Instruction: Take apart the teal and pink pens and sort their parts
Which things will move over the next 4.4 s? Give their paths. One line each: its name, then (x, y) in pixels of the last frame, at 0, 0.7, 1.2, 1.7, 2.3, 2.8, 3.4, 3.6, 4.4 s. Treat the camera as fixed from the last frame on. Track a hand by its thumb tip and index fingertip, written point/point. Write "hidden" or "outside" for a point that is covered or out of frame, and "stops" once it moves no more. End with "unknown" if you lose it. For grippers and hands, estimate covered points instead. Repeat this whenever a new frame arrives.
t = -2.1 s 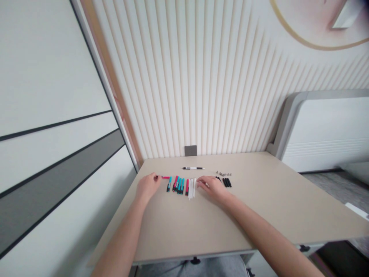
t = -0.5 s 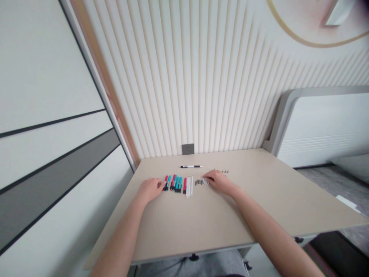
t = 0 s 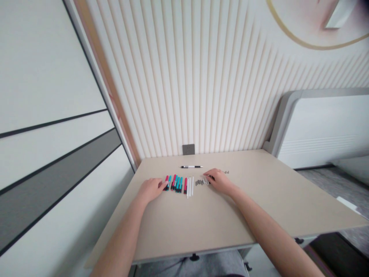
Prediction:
pink pen barrel: (167, 181) hidden hidden hidden hidden hidden hidden hidden (171, 188)
white pen barrel with black clicker: (188, 167) (188, 167) (189, 166) (208, 157) (202, 162) (185, 179) stops
black pen grip section: (198, 167) (198, 167) (198, 167) (217, 163) (212, 167) (194, 180) (196, 179) stops
left hand: (168, 182)/(160, 190) (184, 196)/(186, 177) (186, 193)/(188, 180) (184, 191)/(185, 180) (181, 187)/(182, 172) (179, 183)/(180, 181) stops
right hand: (207, 177)/(204, 177) (196, 168)/(193, 165) (199, 167)/(196, 168) (216, 164)/(213, 163) (211, 168)/(208, 166) (197, 181)/(193, 182) (200, 176)/(202, 186) stops

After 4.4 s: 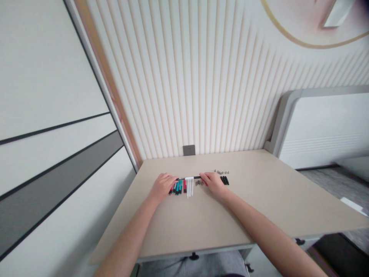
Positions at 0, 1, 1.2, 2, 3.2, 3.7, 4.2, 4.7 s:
small metal pen tip: hidden (202, 176) (202, 177) (202, 175) (230, 169) (229, 172) stops
right hand: (201, 174)/(204, 185) (203, 174)/(204, 183) (202, 176)/(201, 180) (203, 173)/(202, 182) (232, 170)/(229, 169) (233, 173)/(229, 169) (207, 175)/(202, 170) (199, 183)/(198, 183)

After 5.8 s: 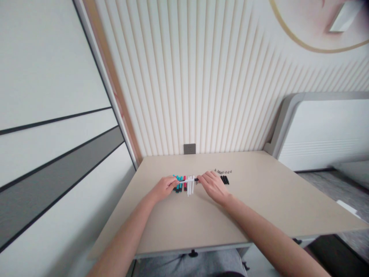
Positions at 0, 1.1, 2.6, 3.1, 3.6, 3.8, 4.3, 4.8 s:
white pen barrel with black clicker: (186, 181) (186, 179) (185, 181) (185, 182) (184, 179) (181, 176) (179, 173) (183, 182)
black pen grip section: (197, 179) (197, 179) (196, 181) (200, 182) (202, 179) (205, 179) (207, 188) (203, 193)
thin white ink refill: hidden hidden hidden hidden (194, 179) (195, 177) (198, 195) (198, 201)
left hand: (179, 181)/(174, 190) (179, 180)/(175, 186) (177, 180)/(175, 185) (180, 182)/(175, 187) (177, 180)/(176, 185) (175, 178)/(174, 183) (172, 177)/(170, 183) (180, 184)/(178, 186)
right hand: (200, 181)/(200, 182) (200, 180)/(202, 182) (199, 183)/(196, 181) (198, 185)/(195, 181) (200, 182)/(196, 180) (203, 181)/(199, 180) (208, 193)/(203, 194) (204, 196)/(200, 197)

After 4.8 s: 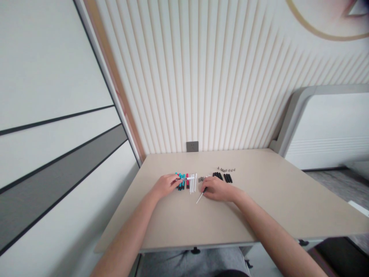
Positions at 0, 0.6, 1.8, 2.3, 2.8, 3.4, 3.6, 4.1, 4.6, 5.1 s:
white pen barrel with black clicker: (185, 179) (187, 179) (186, 178) (168, 164) (163, 169) (164, 174) (163, 173) (166, 175) (168, 177) (168, 178)
thin white ink refill: (199, 199) (199, 199) (199, 199) (199, 199) (199, 199) (199, 199) (199, 199) (199, 198) (197, 196) (192, 185)
left hand: (182, 181)/(180, 183) (181, 179)/(181, 181) (182, 178)/(183, 177) (164, 167)/(165, 165) (161, 170)/(162, 169) (161, 175)/(158, 178) (162, 174)/(163, 173) (166, 175)/(167, 177) (168, 177)/(171, 177) (185, 184)/(186, 179)
right hand: (206, 193)/(202, 194) (202, 190)/(202, 190) (198, 188)/(197, 189) (197, 190)/(196, 191) (206, 177)/(204, 178) (213, 173)/(211, 175) (212, 174)/(211, 178) (206, 188)/(204, 186) (205, 193)/(203, 194) (203, 186)/(199, 186)

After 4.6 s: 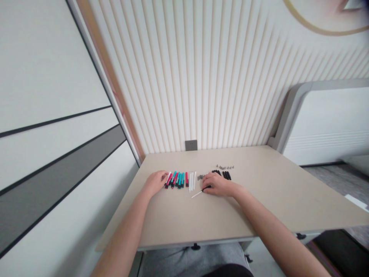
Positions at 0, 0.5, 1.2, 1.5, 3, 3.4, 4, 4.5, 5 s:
black pen grip section: (205, 189) (203, 182) (210, 175) stops
thin white ink refill: (197, 195) (192, 184) (195, 179) (196, 182) (201, 191) (200, 191) (196, 182) (194, 178) (195, 172)
left hand: (168, 177)/(170, 176) (185, 183)/(186, 178) (187, 183)/(190, 181) (191, 190)/(193, 184) (193, 197)/(192, 197) (191, 195)/(192, 196) (195, 195)/(192, 197) (194, 189)/(191, 192) (193, 182)/(193, 184)
right hand: (205, 191)/(203, 192) (203, 185)/(199, 185) (209, 177)/(205, 177) stops

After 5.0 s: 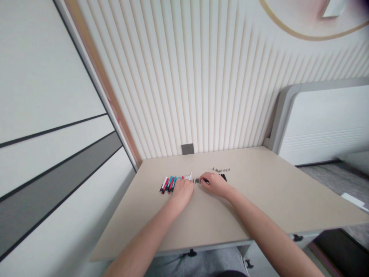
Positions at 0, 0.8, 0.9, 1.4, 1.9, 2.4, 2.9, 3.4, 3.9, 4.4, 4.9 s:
black pen grip section: (205, 180) (201, 180) (201, 180) (202, 180) (217, 166) (218, 173) (217, 177) (216, 178) hidden hidden hidden
left hand: (189, 186)/(189, 189) (195, 182)/(196, 180) (195, 182)/(196, 181) (193, 185)/(196, 183) (196, 186)/(198, 187) (196, 185)/(197, 187) (189, 184)/(192, 180) (191, 184)/(194, 182) (193, 184)/(194, 186) stops
right hand: (203, 181)/(200, 182) (197, 182)/(194, 181) (198, 182)/(194, 182) (202, 181)/(197, 181) (217, 164)/(217, 163) (215, 170)/(217, 170) (213, 172)/(214, 174) (215, 170)/(215, 173) (208, 177)/(206, 177) (206, 181)/(204, 180) (207, 181)/(204, 178)

